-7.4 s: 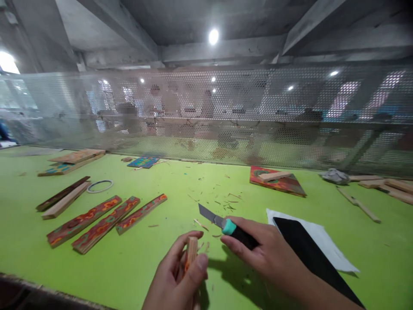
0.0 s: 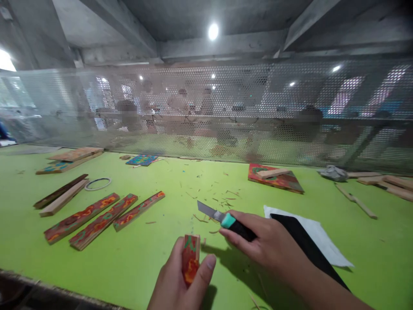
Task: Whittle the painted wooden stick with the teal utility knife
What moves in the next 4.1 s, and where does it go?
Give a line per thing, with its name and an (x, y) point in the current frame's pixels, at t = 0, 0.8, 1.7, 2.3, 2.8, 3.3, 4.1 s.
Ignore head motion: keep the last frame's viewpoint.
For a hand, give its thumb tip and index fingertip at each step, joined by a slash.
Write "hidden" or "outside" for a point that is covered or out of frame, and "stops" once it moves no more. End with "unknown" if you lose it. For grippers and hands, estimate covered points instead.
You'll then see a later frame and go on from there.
teal and black utility knife: (232, 224) (224, 258) (223, 263) (219, 259) (229, 224) (225, 248) (225, 263)
left hand: (213, 248)/(202, 251) (213, 259)/(200, 243) (218, 262)/(204, 259) unknown
right hand: (222, 232)/(223, 221) (217, 277)/(226, 270) (218, 279)/(221, 267) (210, 272)/(211, 251) (220, 231)/(220, 232) (217, 263)/(222, 258) (220, 280)/(218, 262)

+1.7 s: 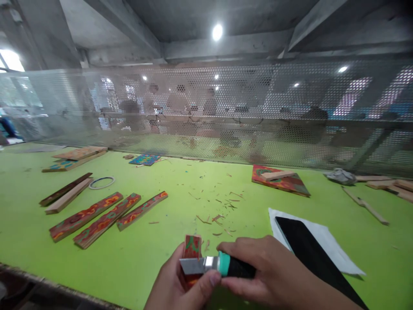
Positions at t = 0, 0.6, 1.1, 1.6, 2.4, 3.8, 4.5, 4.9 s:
teal and black utility knife: (226, 265) (223, 261) (232, 226) (228, 250) (228, 265) (226, 256) (224, 248) (228, 246)
right hand: (221, 282)/(224, 270) (214, 275)/(214, 253) (223, 233)/(223, 234) (220, 266)/(225, 261) (223, 283)/(221, 264) (219, 273)/(219, 251) (213, 260)/(217, 250) (218, 258)/(219, 245)

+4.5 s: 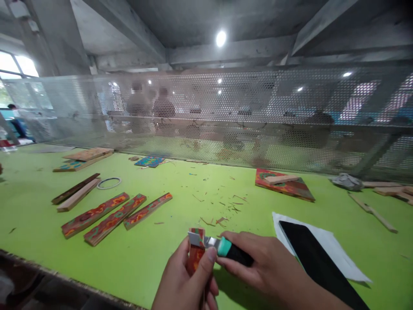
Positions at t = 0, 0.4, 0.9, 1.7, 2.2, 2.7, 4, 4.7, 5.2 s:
painted wooden stick: (196, 255) (198, 252) (194, 250) (189, 249) (183, 248) (182, 248) (199, 251) (200, 255) (199, 249)
teal and black utility knife: (228, 249) (231, 247) (225, 250) (239, 239) (231, 263) (236, 250) (228, 262) (228, 254) (239, 223)
left hand: (218, 243)/(212, 250) (227, 245)/(216, 253) (217, 237)/(208, 251) (212, 237)/(204, 251) (205, 238)/(204, 246) (204, 233)/(200, 250) (222, 264)/(217, 244) (227, 254)/(216, 266) (219, 242)/(213, 254)
right hand: (217, 260)/(220, 251) (221, 259)/(223, 246) (221, 253)/(220, 235) (233, 220)/(222, 244) (223, 245)/(222, 300) (227, 229)/(221, 270) (222, 276)/(228, 276) (222, 267)/(223, 263) (231, 227)/(232, 231)

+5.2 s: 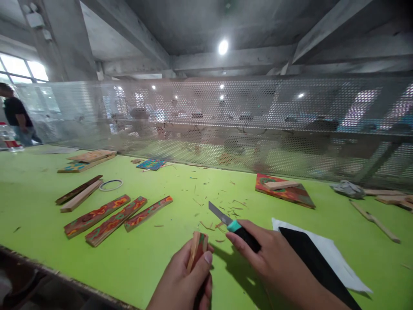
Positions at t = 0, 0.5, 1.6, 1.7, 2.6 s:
teal and black utility knife: (237, 229) (231, 256) (246, 222) (242, 221) (234, 259)
left hand: (218, 247)/(211, 260) (223, 261)/(219, 268) (221, 244)/(215, 271) (216, 243)/(213, 256) (226, 261)/(216, 265)
right hand: (230, 232)/(230, 237) (226, 269)/(230, 271) (238, 220)/(237, 215) (234, 227)/(231, 226) (226, 274)/(230, 276)

